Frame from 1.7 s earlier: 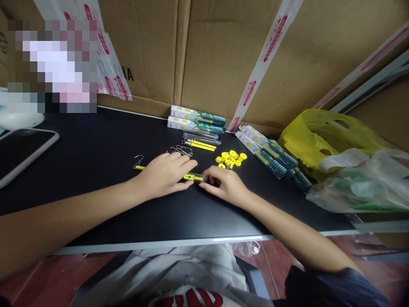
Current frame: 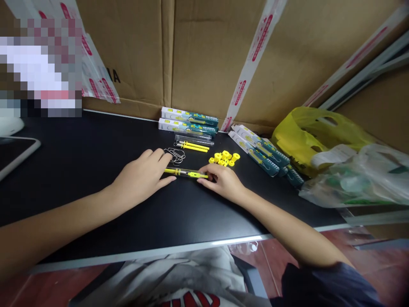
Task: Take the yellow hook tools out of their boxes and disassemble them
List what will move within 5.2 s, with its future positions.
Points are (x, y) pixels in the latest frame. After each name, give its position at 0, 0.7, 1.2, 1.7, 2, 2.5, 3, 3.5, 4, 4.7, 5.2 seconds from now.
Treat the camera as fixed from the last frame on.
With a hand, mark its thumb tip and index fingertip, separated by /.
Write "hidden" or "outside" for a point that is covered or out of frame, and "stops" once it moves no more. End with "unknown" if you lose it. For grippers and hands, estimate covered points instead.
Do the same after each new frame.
yellow scale rod with spring: (169, 171) (171, 169) (170, 168) (170, 166) (171, 167) (171, 167) (178, 173) (179, 177) (187, 173) (187, 167) (184, 169)
clear plastic tube: (189, 174) (190, 170) (190, 168) (189, 166) (189, 166) (189, 167) (197, 172) (204, 176) (205, 166) (206, 162) (210, 162)
yellow plastic spring holder: (197, 175) (200, 171) (199, 169) (199, 165) (200, 167) (199, 168) (210, 172) (215, 177) (222, 163) (219, 159) (216, 162)
round yellow end cap: (177, 172) (179, 169) (179, 168) (179, 166) (178, 166) (178, 167) (187, 173) (191, 176) (200, 168) (197, 163) (192, 166)
left hand: (171, 176)/(168, 162) (171, 172)/(169, 168) (170, 171)/(168, 166) (170, 171)/(169, 165) (172, 170)/(169, 165) (171, 171)/(168, 166) (180, 178)/(179, 170) (185, 182)/(185, 172) (182, 180)/(192, 168) (184, 174)/(193, 160) (174, 174)/(192, 165)
right hand: (199, 181)/(199, 175) (207, 177)/(209, 168) (206, 173)/(206, 171) (210, 165)/(214, 165) (226, 160)/(228, 160) (225, 171)/(227, 170) (210, 181)/(207, 163) (207, 185)/(198, 171) (215, 169)/(210, 160) (217, 163)/(212, 156) (216, 163)/(214, 158)

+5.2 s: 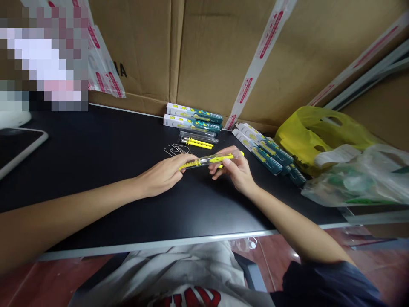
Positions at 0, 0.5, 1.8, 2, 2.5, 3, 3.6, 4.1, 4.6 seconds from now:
yellow scale rod with spring: (190, 165) (186, 166) (182, 168) (182, 168) (181, 168) (181, 170) (177, 166) (182, 169) (182, 171)
clear plastic tube: (216, 159) (221, 156) (192, 133) (190, 132) (197, 132) stops
yellow plastic spring holder: (221, 159) (219, 158) (199, 169) (200, 170) (201, 169) (201, 170) (200, 167) (197, 171) (197, 173)
round yellow end cap: (197, 162) (196, 163) (191, 165) (191, 165) (191, 166) (189, 167) (183, 165) (183, 169) hidden
left hand: (180, 170)/(198, 161) (184, 169)/(194, 162) (189, 169)/(192, 166) (189, 170)/(191, 167) (189, 169)/(191, 166) (188, 171)/(189, 168) (191, 169)/(193, 167) (189, 174)/(192, 172) (192, 174)/(194, 174)
right hand: (223, 159)/(220, 155) (223, 160)/(221, 152) (195, 132)/(195, 130) (194, 133)/(193, 130) (203, 136)/(196, 141) (197, 173)/(199, 165) (199, 170)/(198, 172) (197, 172)/(198, 178) (198, 176)/(199, 180)

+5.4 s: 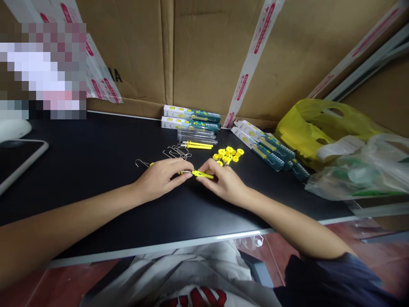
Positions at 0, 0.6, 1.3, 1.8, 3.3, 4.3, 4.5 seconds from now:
yellow scale rod with spring: (180, 172) (179, 174) (180, 172) (180, 173) (202, 178) (189, 177) (187, 170)
yellow plastic spring holder: (203, 175) (198, 173) (230, 152) (231, 159) hidden (236, 164) (236, 164)
left hand: (190, 174)/(193, 174) (190, 175)/(191, 175) (189, 174)/(191, 173) (189, 176)/(191, 172) (187, 185)/(209, 189) (192, 180)/(192, 173) (189, 172)/(193, 164)
right hand: (198, 179)/(201, 176) (200, 175)/(205, 181) (222, 149)/(224, 155) (232, 157)/(236, 157) (208, 164)/(206, 166) (200, 180)/(192, 174) (203, 174)/(197, 169)

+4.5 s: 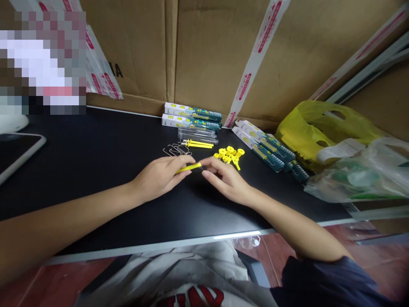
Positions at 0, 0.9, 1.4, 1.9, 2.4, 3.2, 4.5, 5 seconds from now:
yellow scale rod with spring: (187, 169) (194, 177) (193, 173) (186, 177) (187, 173) (192, 178) (191, 185) (193, 186)
metal wire hook: hidden (204, 174) (197, 179) (195, 172) (198, 182) (197, 174) (199, 193) (200, 193)
left hand: (189, 171)/(193, 163) (189, 178)/(189, 181) (189, 174)/(190, 177) (193, 178)/(194, 179) (191, 175)/(195, 173) (196, 192)/(186, 179) (198, 198)/(184, 187) (199, 198)/(186, 185)
right hand: (203, 173)/(197, 168) (209, 169)/(210, 171) (197, 181)/(198, 183) (197, 180)/(193, 193) (192, 191)/(200, 186) (194, 185)/(201, 192) (192, 176)/(202, 189) (193, 174)/(203, 187)

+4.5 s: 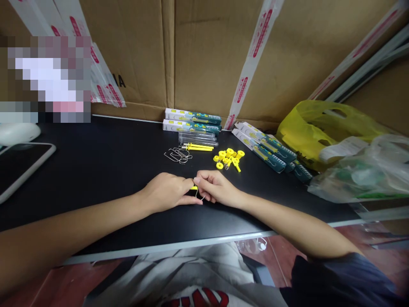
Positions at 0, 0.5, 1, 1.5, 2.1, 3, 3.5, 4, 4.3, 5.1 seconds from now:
yellow scale rod with spring: (192, 188) (194, 188) (193, 186) (194, 187) (196, 197) (199, 189) (199, 187) (189, 173) (198, 157) (193, 166)
metal wire hook: (199, 195) (200, 195) (200, 193) (201, 193) (203, 189) (191, 168) (188, 162) stops
round yellow end cap: hidden hidden hidden hidden hidden hidden hidden hidden (186, 157) (192, 166)
left hand: (199, 200)/(185, 190) (200, 200)/(187, 188) (202, 201)/(182, 189) (202, 200)/(185, 188) (203, 204)/(184, 195) (191, 186)/(191, 186) (192, 185)/(198, 180) (191, 177)/(198, 161) (180, 166)/(183, 150) (187, 170)/(189, 165)
right hand: (192, 178)/(202, 191) (192, 176)/(203, 189) (193, 176)/(202, 189) (195, 174)/(204, 188) (204, 165)/(211, 179) (198, 166)/(199, 166) (193, 166)/(190, 163) (199, 167)/(203, 179) (215, 151)/(217, 166) (206, 158)/(210, 174)

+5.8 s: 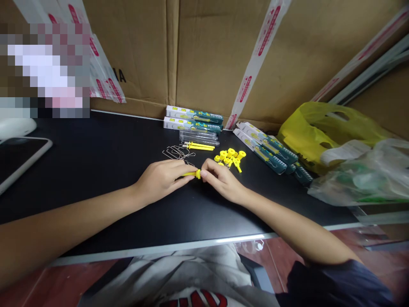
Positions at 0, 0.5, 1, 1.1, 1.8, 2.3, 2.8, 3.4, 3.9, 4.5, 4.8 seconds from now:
yellow scale rod with spring: (189, 174) (190, 170) (191, 173) (191, 173) (193, 178) (202, 144) stops
round yellow end cap: (198, 174) (215, 158) (211, 166) (212, 166) stops
long white and teal box: (194, 113) (194, 113) (194, 113) (194, 113) (194, 113) (194, 113) (194, 113) (194, 113) (193, 113) (190, 105) (198, 135)
left hand: (191, 177)/(197, 172) (190, 173)/(196, 168) (192, 176)/(197, 171) (192, 176)/(197, 171) (193, 180)/(192, 175) (197, 191)/(197, 190) (197, 192)/(195, 191) (196, 192)/(195, 189) (196, 193)/(195, 190) (193, 182)/(199, 178) (172, 149)/(172, 143)
right hand: (199, 173)/(203, 178) (213, 159)/(215, 156) (210, 170)/(214, 168) (211, 169)/(215, 168) (199, 182)/(200, 180) (215, 147)/(216, 150) (212, 146)/(212, 144) (212, 124)/(211, 116) (209, 122)/(206, 113) (215, 119)/(211, 108) (232, 145)/(227, 131)

